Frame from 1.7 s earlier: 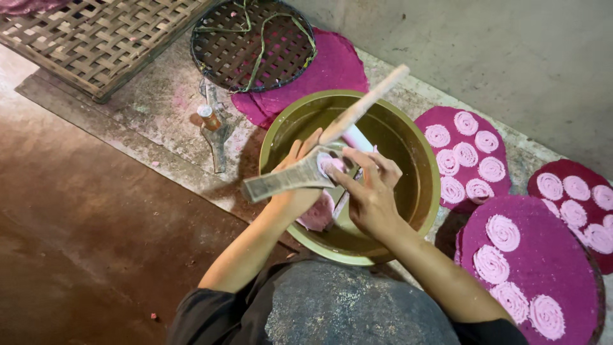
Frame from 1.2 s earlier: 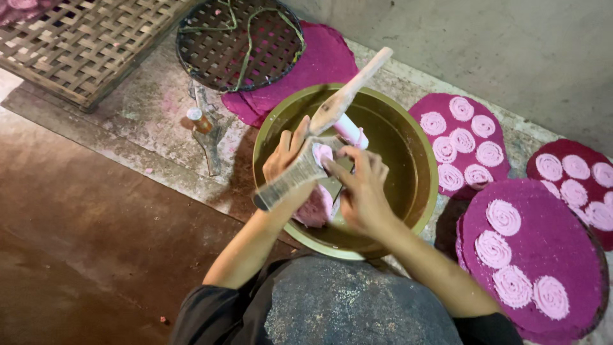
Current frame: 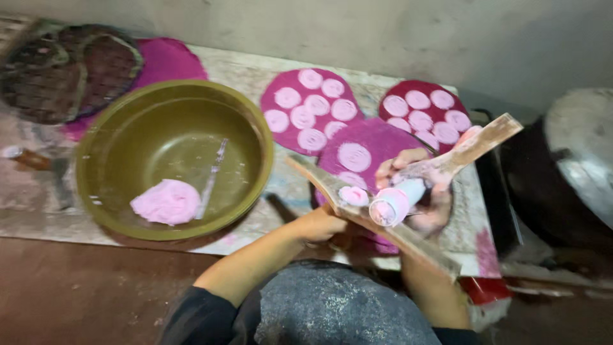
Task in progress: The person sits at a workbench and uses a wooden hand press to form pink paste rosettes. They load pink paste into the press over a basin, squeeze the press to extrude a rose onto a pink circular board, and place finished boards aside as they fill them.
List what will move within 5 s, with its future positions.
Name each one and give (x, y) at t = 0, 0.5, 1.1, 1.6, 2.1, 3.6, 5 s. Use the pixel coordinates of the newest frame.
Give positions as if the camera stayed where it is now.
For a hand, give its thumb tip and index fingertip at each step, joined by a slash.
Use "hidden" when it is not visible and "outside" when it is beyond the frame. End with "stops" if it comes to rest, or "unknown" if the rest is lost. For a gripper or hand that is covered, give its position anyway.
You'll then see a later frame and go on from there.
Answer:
wooden press handle with orange barrel: (356, 203) (411, 238) (420, 194) (477, 224) (402, 172) (308, 136) (304, 116)
wooden press handle with white plunger: (436, 172) (512, 269) (471, 215) (520, 259) (444, 187) (337, 125) (335, 102)
round woven tray with pink mat: (372, 168) (372, 168) (372, 168) (361, 183) (351, 180) (339, 160) (339, 160)
left hand: (356, 231)/(365, 215) (429, 261)/(431, 240) (411, 214)/(422, 207) (356, 123)/(353, 117) (305, 171)/(299, 159) (262, 86)/(270, 87) (256, 53)/(268, 55)
right hand: (436, 193)/(407, 158) (502, 280)/(520, 250) (474, 259)/(429, 227) (470, 283)/(458, 253) (430, 228)/(415, 215) (364, 146)/(363, 182) (357, 128)/(359, 163)

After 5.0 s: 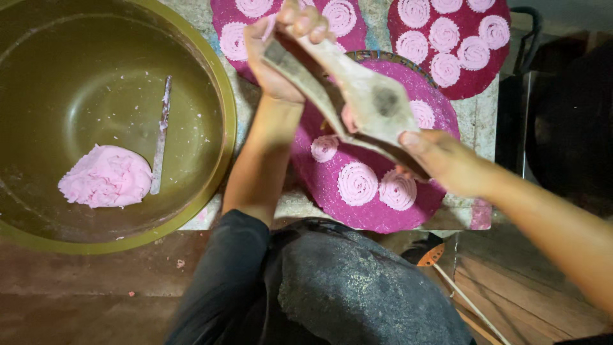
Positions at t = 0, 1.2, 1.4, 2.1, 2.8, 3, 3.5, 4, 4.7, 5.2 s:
wooden press handle with orange barrel: (337, 120) (363, 140) (369, 131) (389, 115) (410, 146) (386, 180) (383, 157) (400, 159) (417, 142) (415, 155)
wooden press handle with white plunger: (383, 102) (407, 120) (414, 115) (430, 111) (453, 154) (424, 172) (417, 148) (438, 149) (454, 133) (451, 145)
left hand: (263, 18)/(283, 22) (289, 41)/(318, 46) (297, 25)/(338, 22) (322, 125)/(324, 107) (328, 123)/(345, 106) (329, 68)/(394, 70) (336, 63)/(357, 81) (345, 56)/(369, 75) (368, 37)/(391, 57) (366, 57)/(388, 77)
right hand: (407, 136)/(400, 169) (432, 152)/(423, 191) (436, 151)/(420, 181) (444, 150)/(417, 162) (469, 196)/(420, 198) (448, 194)/(413, 211) (434, 177)/(423, 202) (459, 179)/(447, 212) (473, 166)/(461, 196) (473, 176)/(461, 209)

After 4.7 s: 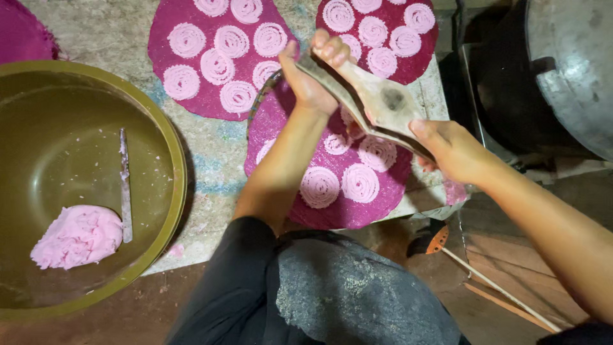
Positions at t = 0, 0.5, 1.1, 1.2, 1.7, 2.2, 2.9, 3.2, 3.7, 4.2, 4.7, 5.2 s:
wooden press handle with orange barrel: (362, 117) (366, 129) (350, 134) (366, 130) (381, 121) (403, 120) (389, 158) (355, 292) (6, 286) outside stops
wooden press handle with white plunger: (391, 101) (393, 112) (378, 120) (392, 114) (407, 113) (432, 120) (435, 158) (407, 310) (200, 340) outside outside outside
thin metal knife: (125, 185) (125, 185) (125, 185) (125, 185) (125, 185) (125, 185) (125, 185) (125, 185) (125, 185) (96, 177) (101, 153) (82, 194)
left hand: (292, 37)/(317, 49) (299, 56)/(322, 67) (289, 61)/(308, 72) (303, 54)/(324, 66) (357, 128)/(368, 114) (339, 122)/(342, 114) (390, 175)/(401, 136) (400, 327)/(399, 288) (60, 307)/(74, 274) outside outside outside
right hand: (416, 125)/(418, 156) (419, 134)/(423, 169) (403, 141)/(406, 176) (416, 136)/(418, 168) (427, 142)/(430, 169) (442, 152)/(423, 171) (451, 217)/(442, 189) (454, 305)/(438, 241) (238, 315)/(232, 275) (33, 207)/(21, 194) (74, 170)/(67, 152) (63, 212)/(57, 206)

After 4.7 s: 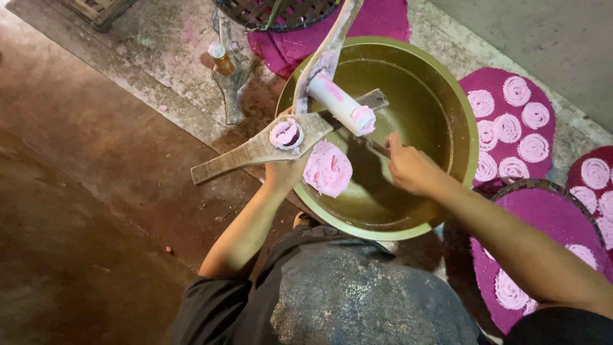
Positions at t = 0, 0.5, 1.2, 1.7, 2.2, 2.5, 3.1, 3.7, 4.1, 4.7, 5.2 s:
wooden press handle with orange barrel: (284, 139) (288, 140) (324, 147) (329, 144) (321, 127) (335, 143) (341, 136) (333, 129) (313, 106) (297, 78) (369, 185)
wooden press handle with white plunger: (319, 75) (326, 75) (381, 95) (380, 114) (384, 99) (399, 121) (407, 105) (398, 92) (352, 29) (338, 13) (523, 230)
thin metal knife: (369, 144) (335, 156) (407, 166) (379, 160) (380, 132) (412, 153) (431, 156) (419, 151) (373, 112) (336, 165) (351, 211)
left hand: (318, 136)/(305, 118) (323, 138)/(308, 114) (344, 153)/(338, 112) (337, 150)/(334, 130) (348, 134)/(347, 125) (357, 152)/(361, 130) (365, 151)/(369, 116) (356, 143)/(361, 103) (333, 103)/(324, 72) (318, 94)/(316, 72) (380, 215)/(383, 184)
right hand: (391, 158)/(391, 143) (361, 174)/(353, 166) (441, 184)/(424, 177) (419, 181)/(408, 166) (431, 163)/(422, 140) (389, 167)/(386, 158) (400, 162)/(392, 147) (387, 155)/(386, 143) (399, 144)/(398, 126) (355, 167)/(347, 150) (502, 233)/(519, 168)

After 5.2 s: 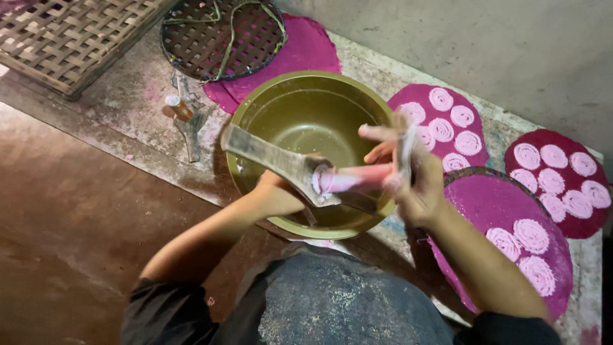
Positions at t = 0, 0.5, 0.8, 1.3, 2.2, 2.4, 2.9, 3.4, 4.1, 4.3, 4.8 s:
wooden press handle with orange barrel: (311, 179) (326, 186) (389, 206) outside (419, 204) (325, 211) (293, 184) (483, 215) (532, 245) (504, 231) (502, 217)
wooden press handle with white plunger: (402, 168) (381, 187) (433, 225) outside (433, 234) (343, 197) (302, 162) (558, 216) (592, 248) (551, 234) (547, 225)
round woven tray with pink mat: (500, 244) (500, 244) (500, 244) (491, 258) (510, 244) stops
left hand: (326, 203)/(324, 177) (324, 206)/(342, 167) (398, 229)/(421, 194) (480, 205)/(466, 186) (405, 203)/(362, 148) (309, 137)/(270, 121) (280, 89)/(275, 103) (440, 108)/(489, 112) (510, 170)/(531, 166) (484, 156)/(496, 156) (484, 139)/(494, 146)
right hand: (387, 173)/(387, 123) (376, 213)/(397, 162) (449, 300)/(402, 239) outside/(600, 330) (451, 279)/(437, 218) (368, 247)/(355, 188) (316, 203)/(308, 214) (572, 251)/(496, 242) outside/(541, 285) (578, 268)/(522, 279) (570, 260)/(526, 278)

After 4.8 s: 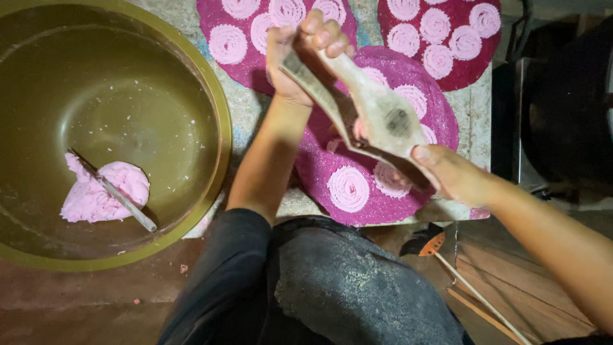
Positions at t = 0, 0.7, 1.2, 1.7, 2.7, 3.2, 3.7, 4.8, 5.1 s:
wooden press handle with orange barrel: (347, 129) (347, 151) (339, 142) (355, 120) (396, 157) (424, 146) (456, 160) (358, 186) (351, 160)
wooden press handle with white plunger: (393, 122) (390, 137) (380, 128) (394, 109) (442, 154) (464, 153) (498, 182) (395, 175) (388, 148)
left hand: (288, 30)/(305, 37) (278, 42)/(299, 50) (267, 32)/(292, 41) (286, 8)/(316, 16) (348, 155)/(359, 137) (353, 145)/(352, 125) (353, 140)/(350, 134) (294, 96)/(353, 74) (277, 64)/(309, 78)
right hand: (422, 151)/(396, 176) (422, 163)/(397, 190) (406, 157)/(386, 184) (414, 140)/(400, 166) (467, 192)/(423, 204) (476, 193)/(425, 178) (498, 226)/(433, 188) (422, 195)/(386, 208) (408, 167)/(394, 191)

